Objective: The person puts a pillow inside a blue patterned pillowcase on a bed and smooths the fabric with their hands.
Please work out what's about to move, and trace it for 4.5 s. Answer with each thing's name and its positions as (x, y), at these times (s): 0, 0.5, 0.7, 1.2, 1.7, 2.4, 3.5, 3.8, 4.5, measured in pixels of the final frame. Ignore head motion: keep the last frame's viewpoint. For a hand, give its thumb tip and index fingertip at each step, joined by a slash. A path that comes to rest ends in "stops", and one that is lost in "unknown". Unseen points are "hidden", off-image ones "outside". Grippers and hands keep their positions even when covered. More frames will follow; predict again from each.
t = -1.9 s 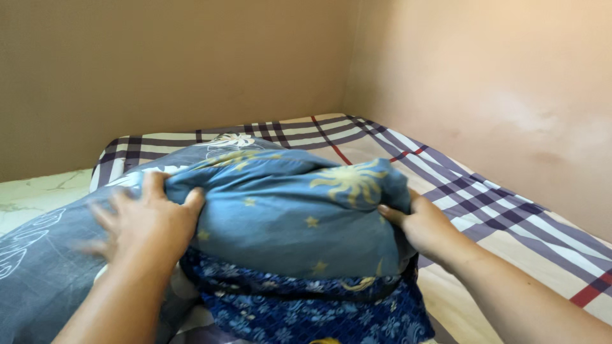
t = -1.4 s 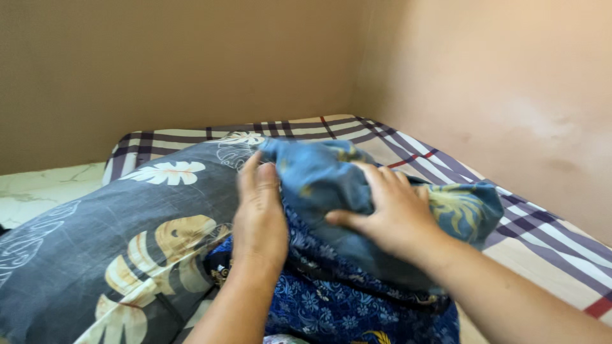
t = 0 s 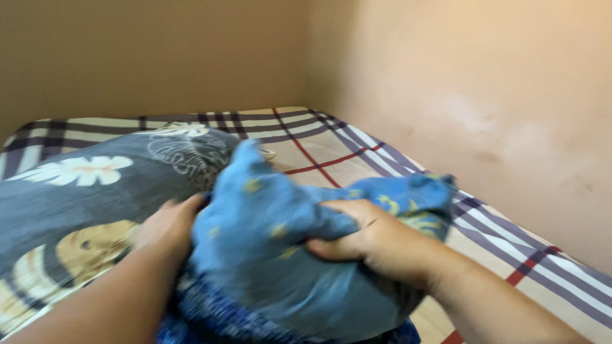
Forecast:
light blue pillow with stars and moons: (311, 263) (333, 232) (335, 235) (321, 249) (301, 272) (302, 301) (377, 287) (322, 301) (293, 295)
dark blue patterned pillowcase: (239, 320) (301, 310) (307, 312) (266, 318) (177, 302) (307, 194) (360, 171) (359, 190) (356, 220)
left hand: (210, 215)/(210, 197) (242, 226)/(228, 204) (239, 253)/(244, 208) (220, 194)/(209, 191) (235, 221)/(235, 216) (278, 224)/(261, 207) (350, 243)/(328, 221) (386, 227)/(345, 228) (387, 265)/(354, 230)
right hand: (308, 251)/(291, 232) (314, 194)/(306, 183) (330, 185)/(322, 180) (307, 222)/(305, 194) (287, 327)/(285, 277) (298, 224)/(288, 258) (379, 170)/(366, 188) (363, 214)/(351, 210) (397, 241)/(388, 230)

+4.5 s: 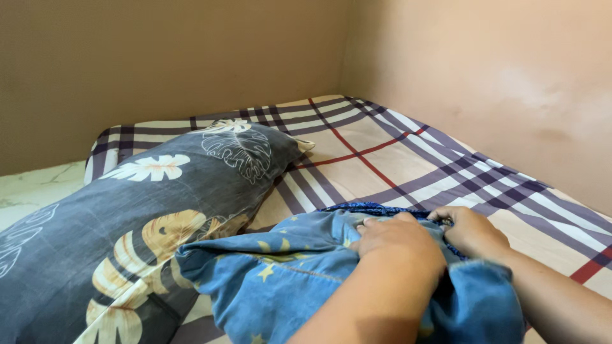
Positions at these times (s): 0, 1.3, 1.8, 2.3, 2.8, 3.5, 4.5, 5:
light blue pillow with stars and moons: (335, 282) (315, 259) (329, 274) (296, 268) (284, 274) (315, 278) (326, 278) (319, 274)
dark blue patterned pillowcase: (392, 210) (435, 246) (439, 251) (433, 235) (435, 249) (449, 252) (397, 192) (390, 183)
left hand: (430, 254)/(393, 220) (255, 236)/(246, 228) (345, 140)/(330, 106) (353, 256)/(354, 228) (428, 325)/(386, 298) (275, 203)/(250, 212) (352, 198)/(354, 217) (346, 191)/(348, 214)
right hand: (437, 231)/(427, 220) (421, 263)/(378, 203) (410, 271)/(396, 213) (415, 297)/(392, 223) (409, 202)/(408, 199) (401, 241)/(404, 227) (425, 256)/(425, 228) (406, 209)/(394, 181)

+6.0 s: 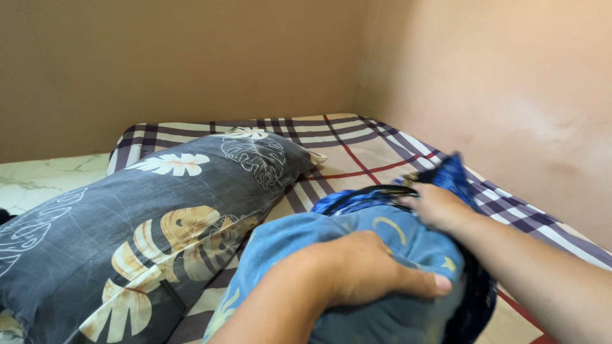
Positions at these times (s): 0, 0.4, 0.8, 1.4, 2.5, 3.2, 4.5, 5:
light blue pillow with stars and moons: (339, 282) (393, 286) (363, 288) (378, 291) (392, 290) (302, 265) (304, 271) (316, 285)
dark blue patterned pillowcase: (445, 205) (471, 213) (454, 212) (461, 220) (501, 242) (396, 220) (451, 249) (460, 233)
left hand: (439, 289)/(379, 258) (428, 168)/(406, 166) (409, 263)/(354, 232) (448, 298)/(392, 272) (337, 235)/(321, 245) (407, 243)/(364, 212) (404, 325)/(356, 293) outside/(390, 333)
right hand: (399, 200)/(402, 198) (417, 208)/(427, 205) (404, 224)/(431, 191) (440, 220)/(452, 207) (451, 225)/(450, 200) (395, 241)/(423, 194) (396, 208)/(398, 206) (354, 222)/(372, 203)

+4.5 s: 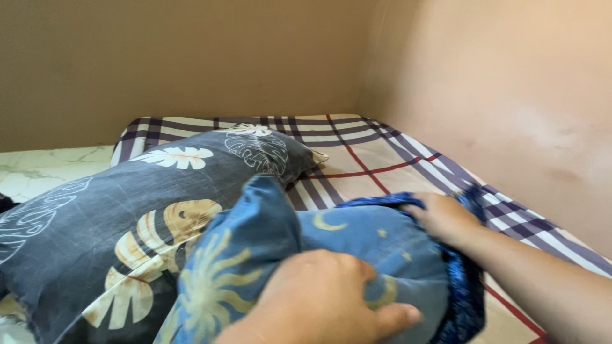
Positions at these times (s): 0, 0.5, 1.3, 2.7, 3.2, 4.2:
light blue pillow with stars and moons: (311, 268) (321, 281) (327, 269) (222, 261) (228, 261) (246, 256)
dark blue patterned pillowcase: (454, 248) (463, 232) (493, 254) (392, 241) (390, 241) (396, 241)
left hand: (412, 320)/(363, 290) outside/(395, 330) (412, 204)/(376, 198) (295, 226)/(322, 191) (308, 225)/(340, 169) (314, 209)/(329, 185)
right hand: (400, 208)/(401, 206) (358, 221)/(376, 203) (389, 230)/(391, 225) (507, 159)/(506, 162) (421, 175)/(418, 177) (425, 174)/(429, 178)

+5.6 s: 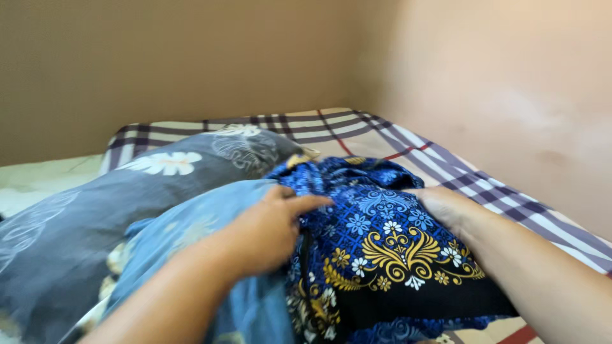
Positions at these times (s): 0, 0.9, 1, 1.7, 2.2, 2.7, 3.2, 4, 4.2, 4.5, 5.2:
light blue pillow with stars and moons: (215, 268) (196, 248) (199, 266) (192, 255) (186, 260) (188, 259) (186, 261) (194, 263) (193, 260) (200, 259) (222, 257)
dark blue patterned pillowcase: (382, 244) (366, 232) (379, 258) (394, 264) (383, 255) (400, 261) (402, 269) (405, 271) (408, 273) (419, 266) (410, 276)
left hand: (291, 227)/(325, 197) (284, 170)/(313, 155) (298, 189)/(323, 171) (313, 209)/(327, 190) (284, 204)/(299, 176) (297, 212)/(297, 192) (306, 208)/(302, 183) (311, 224)/(297, 188) (312, 226)/(292, 200) (319, 220)/(296, 179) (312, 203)/(285, 189)
right hand: (389, 193)/(380, 205) (403, 173)/(399, 169) (401, 179)/(397, 184) (442, 190)/(446, 199) (450, 186)/(451, 185) (503, 222)/(511, 224) (404, 210)/(405, 212) (444, 220)/(443, 220) (465, 234)/(467, 237) (330, 240)/(329, 188) (370, 248)/(393, 198)

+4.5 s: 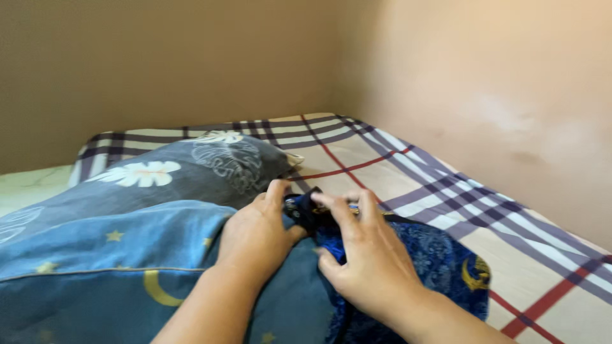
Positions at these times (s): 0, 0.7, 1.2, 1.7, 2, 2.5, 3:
light blue pillow with stars and moons: (182, 277) (205, 273) (215, 270) (197, 294) (253, 288) (251, 281) (251, 271)
dark blue patterned pillowcase: (411, 277) (402, 285) (400, 273) (386, 276) (400, 266) (434, 258) (442, 252)
left hand: (308, 230)/(284, 188) (301, 213)/(272, 198) (308, 282)/(283, 214) (369, 332)/(341, 312) (291, 230)/(262, 225) (319, 230)/(301, 246) (374, 282)/(346, 294)
right hand: (320, 252)/(318, 198) (361, 258)/(383, 205) (407, 275)/(377, 204) (346, 256)/(358, 240) (378, 262)/(381, 244) (367, 207)/(371, 162) (375, 196)/(375, 212)

